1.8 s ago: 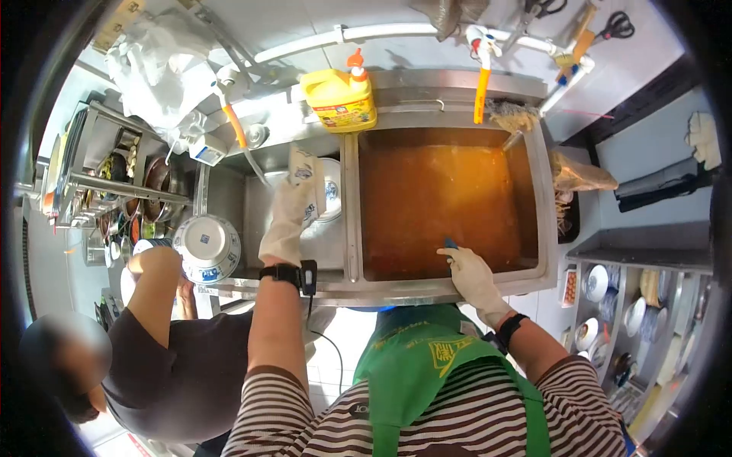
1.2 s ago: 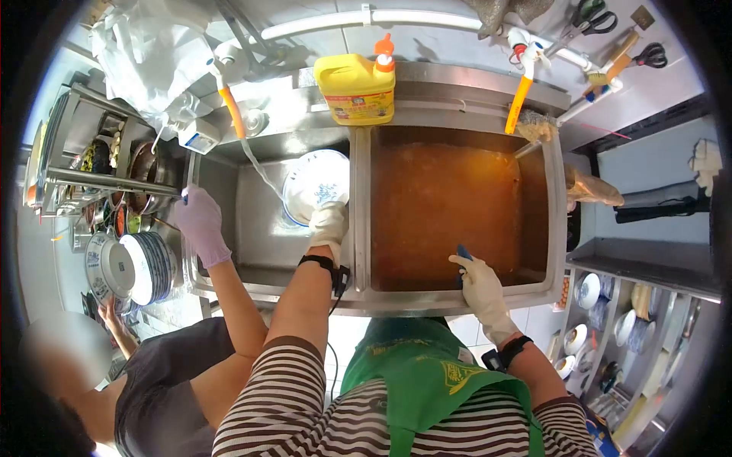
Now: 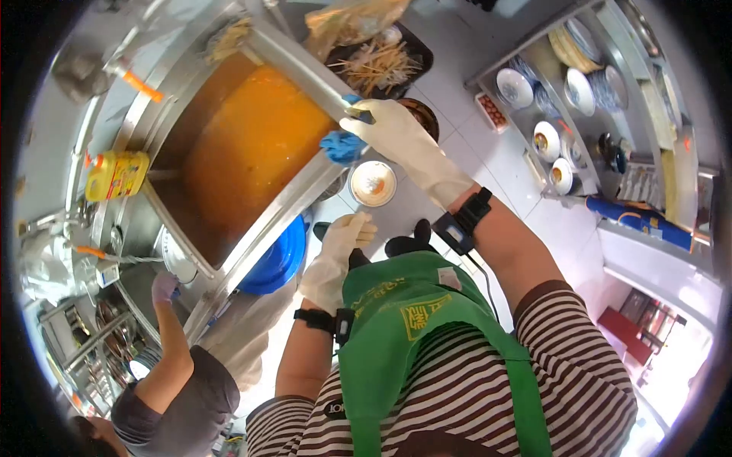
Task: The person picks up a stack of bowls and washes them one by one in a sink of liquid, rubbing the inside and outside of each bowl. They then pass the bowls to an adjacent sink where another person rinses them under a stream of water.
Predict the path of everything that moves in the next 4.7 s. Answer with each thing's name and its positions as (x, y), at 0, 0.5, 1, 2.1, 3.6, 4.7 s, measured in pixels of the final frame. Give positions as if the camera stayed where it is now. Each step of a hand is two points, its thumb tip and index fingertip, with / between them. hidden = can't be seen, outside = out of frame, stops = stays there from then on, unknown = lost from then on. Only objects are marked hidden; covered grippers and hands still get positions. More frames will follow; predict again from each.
blue-patterned white bowl: (373, 184) (373, 184) (369, 186) (431, 235) (257, 126) (256, 163)
stack of blue-rimmed bowls: (373, 184) (373, 184) (376, 183) (445, 207) (251, 105) (244, 126)
blue scouring sponge: (357, 111) hidden hidden hidden hidden (305, 140)
left hand: (361, 212)/(368, 218) (355, 199)/(359, 206) (343, 188)/(345, 189) (388, 224)/(391, 223) (230, 133)/(238, 133) (257, 185)/(249, 181)
right hand: (350, 123)/(356, 116) (422, 192)/(419, 194) (398, 180)/(396, 175) (474, 213)/(461, 216) (298, 99)/(306, 99) (309, 143)/(314, 133)

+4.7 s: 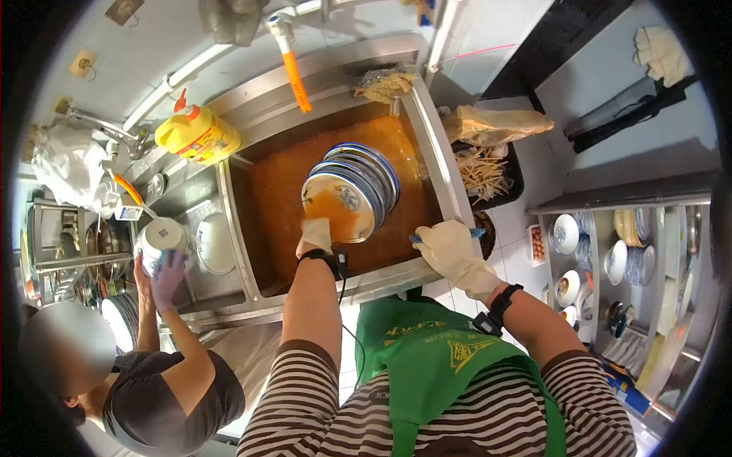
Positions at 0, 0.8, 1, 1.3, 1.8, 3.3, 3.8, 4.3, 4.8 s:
blue-patterned white bowl: (337, 209) (321, 234) (316, 240) (308, 241) (323, 243) (335, 239) (331, 239) (328, 239) (334, 237)
stack of blue-rimmed bowls: (359, 183) (351, 164) stops
blue scouring sponge: (416, 240) (416, 235) (416, 236) (363, 240) (347, 208) hidden (339, 251) (320, 213) hidden
left hand: (328, 230)/(321, 219) (288, 228)/(290, 229) (282, 232)/(282, 234) (282, 243)/(279, 243) (309, 250)/(312, 253) (298, 242)/(313, 244) (297, 237)/(316, 240) (294, 235)/(315, 238) (295, 235)/(307, 239)
right hand: (419, 245)/(427, 238) (415, 240)/(427, 235) (414, 240)/(427, 236) (361, 249)/(368, 243) (346, 216)/(347, 212) (345, 226)/(346, 229) (344, 268)/(340, 267) (317, 229)/(319, 228) (350, 234)/(349, 232)

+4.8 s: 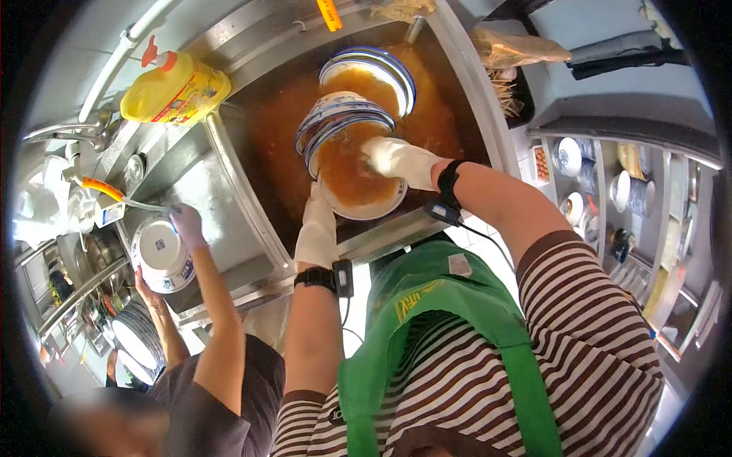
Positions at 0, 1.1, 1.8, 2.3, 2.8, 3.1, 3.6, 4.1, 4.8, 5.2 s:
blue-patterned white bowl: (359, 175) (368, 162) (339, 157) (258, 164) (195, 205) (222, 198) stops
blue scouring sponge: hidden (371, 147) (379, 175) (384, 190) (395, 179) (394, 187) (394, 177) (305, 158) (307, 145) (336, 177)
left hand: (315, 181)/(326, 182) (371, 162)/(375, 159) (329, 184)/(331, 172) (293, 178)/(280, 173) (201, 190)/(208, 195) (237, 185)/(235, 186) (222, 176)/(224, 169) (305, 195)/(309, 196) (322, 200)/(319, 195) (324, 198)/(321, 192)
right hand: (374, 168)/(372, 167) (379, 156)/(366, 142) (373, 129)/(351, 131) (372, 173)/(357, 171) (401, 188)/(386, 185) (409, 188)/(384, 186) (400, 181)/(382, 177) (317, 184)/(305, 162) (311, 147)/(308, 144) (346, 179)/(345, 178)

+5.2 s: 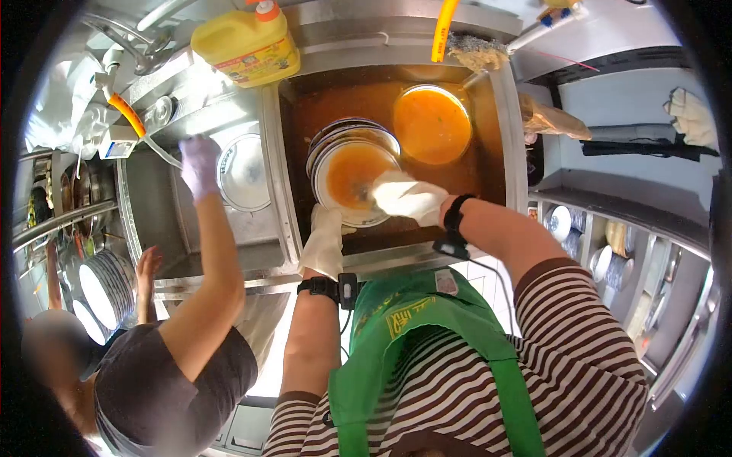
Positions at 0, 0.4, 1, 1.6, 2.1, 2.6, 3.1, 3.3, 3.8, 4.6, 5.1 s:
blue-patterned white bowl: (358, 182) (352, 177) (355, 178) (356, 178) (364, 176) (366, 168) (372, 181) (364, 187) (332, 203) (359, 186) (358, 189)
blue scouring sponge: (366, 190) hidden hidden hidden (375, 162) (362, 178) hidden hidden hidden hidden hidden
left hand: (348, 206)/(345, 200) (345, 208)/(342, 203) (346, 203)/(343, 200) (349, 212)/(349, 197) (350, 211)/(345, 192) (346, 202)/(341, 183) (318, 181)/(330, 184) (323, 183)/(338, 174) (329, 257)/(326, 250) (340, 175)/(346, 165) (369, 193)/(369, 182)
right hand: (376, 195)/(373, 194) (332, 193)/(328, 191) (334, 167)/(329, 158) (336, 160)/(331, 151) (379, 168)/(379, 165) (367, 210)/(369, 201) (382, 165)/(375, 164) (384, 145)/(376, 154) (360, 168)/(356, 168) (389, 171)/(379, 158) (385, 153)/(370, 155)

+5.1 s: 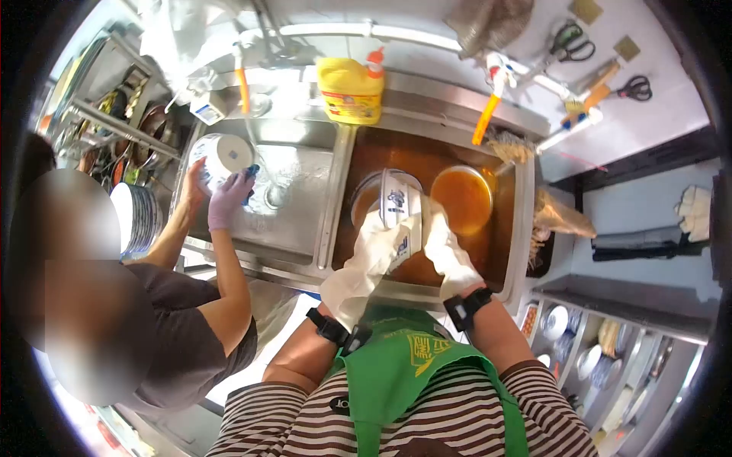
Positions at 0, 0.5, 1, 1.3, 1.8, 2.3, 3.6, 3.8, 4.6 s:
blue-patterned white bowl: (398, 215) (290, 170) (295, 193) (297, 194) (297, 194) (297, 194) hidden hidden hidden
blue-patterned white bowl: (397, 230) (397, 230) (397, 230) (397, 230) (405, 236) (405, 243) (405, 242) (406, 242) (420, 227)
blue scouring sponge: hidden (415, 259) (416, 258) (418, 252) (422, 243) (424, 236) hidden hidden hidden
left hand: (405, 219)/(406, 213) (310, 168)/(305, 166) (318, 204)/(316, 200) (355, 188)/(357, 186) (369, 229)/(369, 245) (379, 246)/(375, 244) (388, 253)/(384, 239) (387, 255)/(385, 241) (372, 220)/(371, 227)
right hand: (422, 202)/(410, 203) (418, 258)/(410, 256) (420, 259)/(411, 255) (420, 258)/(414, 254) (377, 225)/(380, 224) (420, 231)/(423, 233) (417, 257)/(416, 254) (410, 225)/(414, 225) (431, 209)/(420, 212)

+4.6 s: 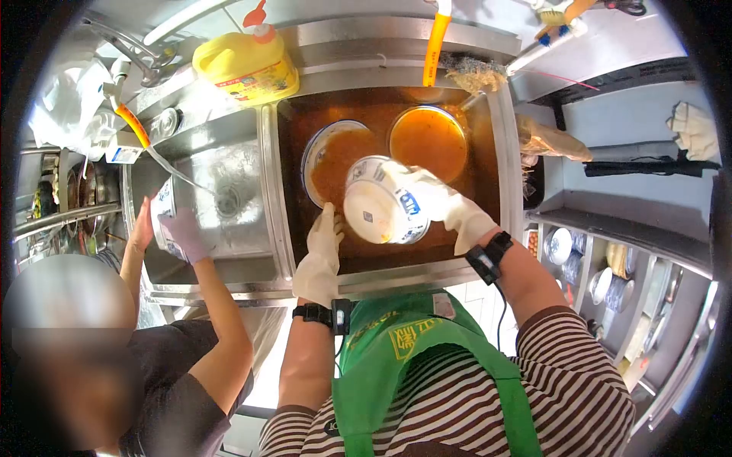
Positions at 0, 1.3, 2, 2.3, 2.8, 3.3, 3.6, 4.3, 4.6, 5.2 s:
blue-patterned white bowl: (385, 200) (365, 215) (336, 196) (341, 206) (207, 178) (243, 192) (245, 198) stops
blue scouring sponge: hidden hidden (369, 187) (384, 219) (391, 233) (392, 226) (392, 226) (314, 176) (365, 190) (318, 189)
left hand: (328, 203)/(332, 208) (373, 209)/(371, 192) (351, 191)/(349, 180) (333, 272)/(332, 249) (226, 240)/(216, 219) (255, 192)/(258, 185) (261, 191)/(260, 189) (320, 190)/(324, 196) stops
right hand: (391, 178)/(380, 183) (350, 172)/(336, 165) (367, 199)/(364, 172) (373, 161)/(361, 159) (391, 239)/(382, 228) (396, 235)/(382, 222) (397, 234)/(381, 222) (330, 188)/(322, 162) (374, 178)/(375, 176) (326, 192)/(324, 188)

